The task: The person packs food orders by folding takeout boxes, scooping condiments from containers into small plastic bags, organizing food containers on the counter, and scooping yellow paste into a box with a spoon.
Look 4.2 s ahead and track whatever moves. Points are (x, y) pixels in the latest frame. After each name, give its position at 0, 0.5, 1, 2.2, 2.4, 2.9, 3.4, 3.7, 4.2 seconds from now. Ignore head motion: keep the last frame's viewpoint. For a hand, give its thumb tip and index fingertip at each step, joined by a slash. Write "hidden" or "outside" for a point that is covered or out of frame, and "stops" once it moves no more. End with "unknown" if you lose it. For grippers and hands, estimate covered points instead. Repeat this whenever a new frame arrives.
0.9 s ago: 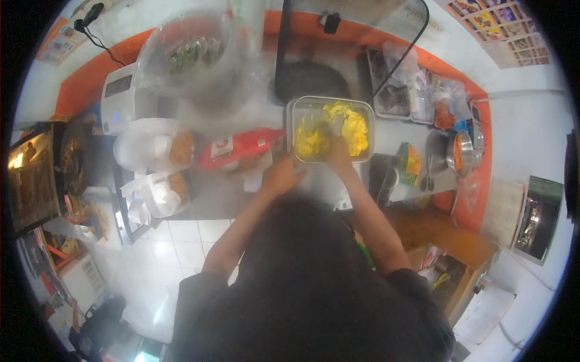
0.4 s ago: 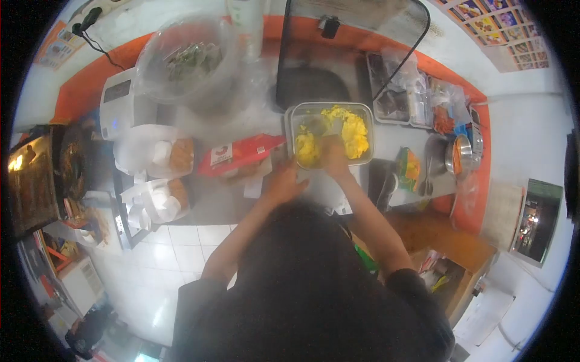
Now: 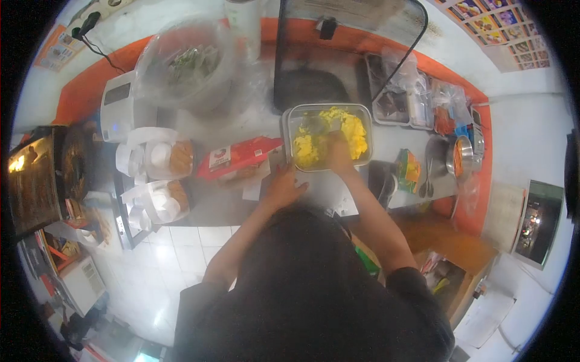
metal spoon: (333, 129) (335, 127) (310, 141) (309, 161) (315, 165) (312, 162) (257, 158) (293, 157) hidden
red takeout box: (240, 160) (240, 160) (240, 160) (240, 160) (240, 160) (241, 163) (234, 177) (238, 174) (269, 208)
left hand: (305, 185)/(290, 156) (308, 185)/(289, 159) (306, 185)/(288, 157) (304, 174)/(289, 154) (308, 170)/(290, 154) (260, 196)/(252, 183) (232, 185)/(224, 164) (237, 187)/(230, 164) (309, 241)/(315, 230)
right hand: (331, 144)/(326, 132) (334, 147)/(330, 138) (321, 156)/(318, 150) (324, 166)/(317, 161) (327, 166)/(320, 161) (324, 165)/(319, 163) (274, 174)/(271, 165) (301, 175)/(300, 167) (345, 243)/(347, 238)

